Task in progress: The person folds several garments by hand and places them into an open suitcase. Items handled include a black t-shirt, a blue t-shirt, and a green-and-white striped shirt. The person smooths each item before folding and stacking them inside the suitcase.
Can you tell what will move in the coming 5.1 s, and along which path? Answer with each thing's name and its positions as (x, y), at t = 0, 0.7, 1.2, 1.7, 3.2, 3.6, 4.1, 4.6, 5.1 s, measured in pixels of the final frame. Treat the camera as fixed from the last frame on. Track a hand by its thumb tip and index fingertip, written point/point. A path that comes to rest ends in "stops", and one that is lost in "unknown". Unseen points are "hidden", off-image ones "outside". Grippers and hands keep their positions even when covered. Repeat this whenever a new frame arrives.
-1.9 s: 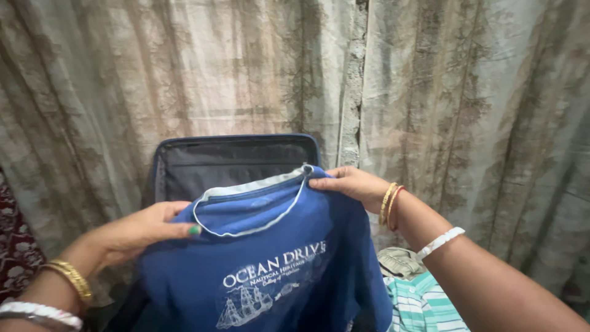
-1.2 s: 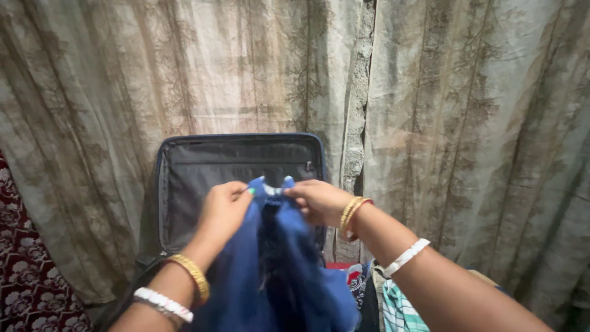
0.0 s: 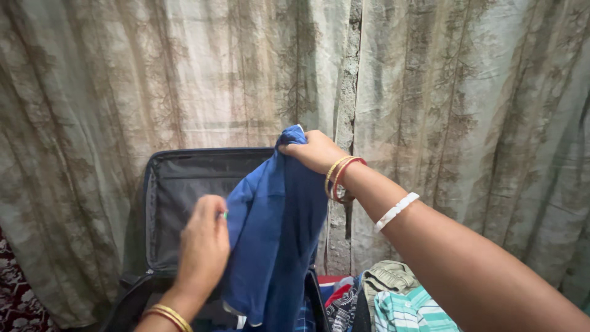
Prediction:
dark blue printed t-shirt: (275, 231) (287, 224) (283, 231) (236, 211) (293, 277) (230, 255) (336, 328) (344, 329) (337, 317)
left hand: (227, 218)/(225, 214) (255, 251)/(251, 241) (227, 235)/(223, 225) (148, 180)/(159, 172) (273, 257)/(294, 271) (231, 206)/(243, 204) outside/(443, 328) outside/(418, 298) (370, 299)/(352, 292)
right hand: (282, 149)/(291, 156) (292, 141)/(300, 149) (300, 157)/(304, 157) (285, 146)/(281, 142) (290, 192)/(291, 190) (293, 211)/(291, 216) (474, 280)/(434, 291) outside outside/(465, 325)

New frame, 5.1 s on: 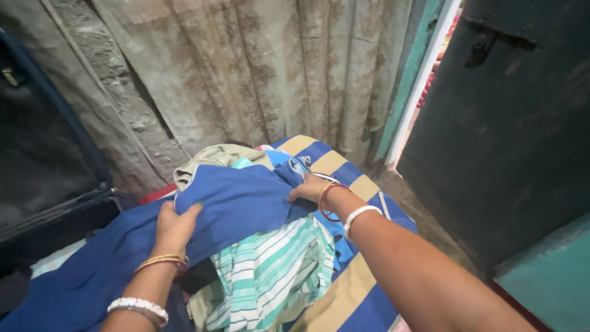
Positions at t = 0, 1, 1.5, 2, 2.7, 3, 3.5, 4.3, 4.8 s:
dark blue printed t-shirt: (171, 235) (159, 247) (146, 257) (150, 256) (183, 229) (177, 239) (174, 248) (170, 239) (165, 238)
left hand: (202, 202)/(186, 201) (271, 223)/(260, 189) (225, 235)/(216, 212) (231, 229)/(220, 198) (268, 194)/(254, 165) (271, 211)/(263, 183) (252, 238)/(249, 214) (248, 232)/(220, 180) (250, 234)/(213, 183)
right hand: (288, 196)/(300, 180) (267, 190)/(259, 168) (239, 227)/(235, 185) (254, 206)/(265, 181) (286, 156)/(285, 148) (263, 184)/(262, 165) (246, 203)/(241, 188) (239, 213)/(251, 172) (238, 206)/(256, 176)

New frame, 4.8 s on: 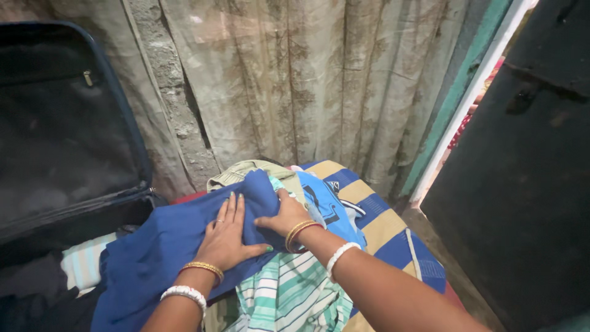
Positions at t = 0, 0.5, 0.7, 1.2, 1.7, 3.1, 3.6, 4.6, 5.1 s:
dark blue printed t-shirt: (184, 244) (223, 235) (212, 241) (204, 237) (213, 241) (210, 242) (178, 231) (92, 213) (126, 227)
left hand: (267, 252)/(238, 195) (303, 222)/(291, 192) (299, 234)/(289, 207) (250, 230)/(241, 198) (264, 232)/(253, 198) (221, 212)/(228, 216) (147, 203)/(175, 199) (52, 181)/(102, 171) (58, 178)/(104, 184)
right hand: (259, 222)/(278, 194) (309, 193)/(319, 167) (283, 215)/(291, 179) (263, 211)/(264, 190) (265, 217)/(262, 194) (235, 223)/(245, 204) (177, 194)/(180, 181) (63, 184)/(94, 151) (130, 157)/(141, 155)

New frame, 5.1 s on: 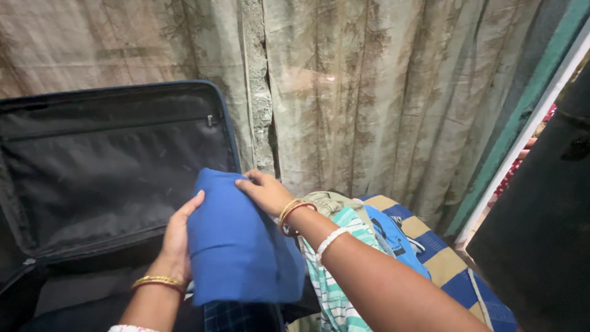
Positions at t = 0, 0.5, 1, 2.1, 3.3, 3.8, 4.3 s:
dark blue printed t-shirt: (235, 240) (214, 216) (211, 198) (188, 236) (196, 286) (198, 289) (192, 279)
left hand: (201, 194)/(226, 202) (172, 190)/(201, 184) (168, 190)/(195, 183) (122, 232)/(141, 228) (203, 308)/(180, 276) (204, 308)/(180, 277) (201, 303)/(177, 269)
right hand: (242, 183)/(244, 181) (241, 173)/(223, 176) (256, 165)/(213, 179) (204, 217)/(202, 223) (203, 305)/(207, 261) (203, 306)/(210, 260) (207, 304)/(213, 260)

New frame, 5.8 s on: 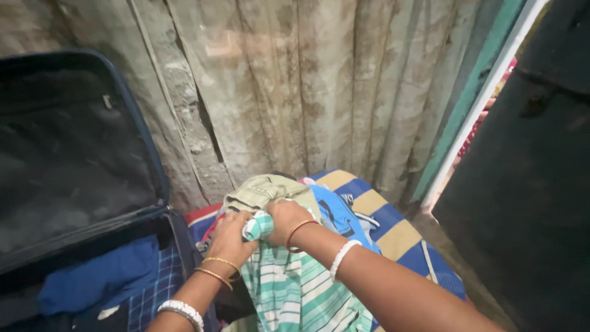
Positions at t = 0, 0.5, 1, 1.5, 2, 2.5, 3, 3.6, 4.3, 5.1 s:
green-and-white striped shirt: (295, 281) (230, 245) (54, 226) outside outside (5, 283) outside outside outside outside
left hand: (255, 243)/(250, 216) (186, 166)/(185, 151) outside outside (10, 267)/outside outside/(16, 214) outside outside outside outside
right hand: (269, 239)/(269, 215) (195, 208)/(244, 129) (116, 205)/(157, 158) (41, 202)/(80, 191) outside outside/(74, 131) (10, 209)/(24, 203) (21, 115)/(49, 144) (23, 175)/(31, 165) (21, 182)/(16, 176)

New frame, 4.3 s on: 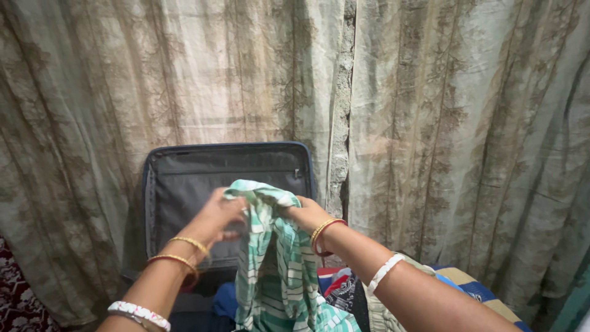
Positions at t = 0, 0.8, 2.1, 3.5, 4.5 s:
green-and-white striped shirt: (275, 258) (266, 255) (273, 239) (282, 239) (282, 223)
left hand: (248, 204)/(243, 199) (242, 205)/(235, 196) (247, 181)/(246, 180) (249, 185)/(242, 181) (238, 178)/(248, 180)
right hand: (279, 209)/(277, 204) (281, 213)/(280, 209) (291, 183)/(293, 186) (292, 203)/(299, 204) (311, 184)/(309, 187)

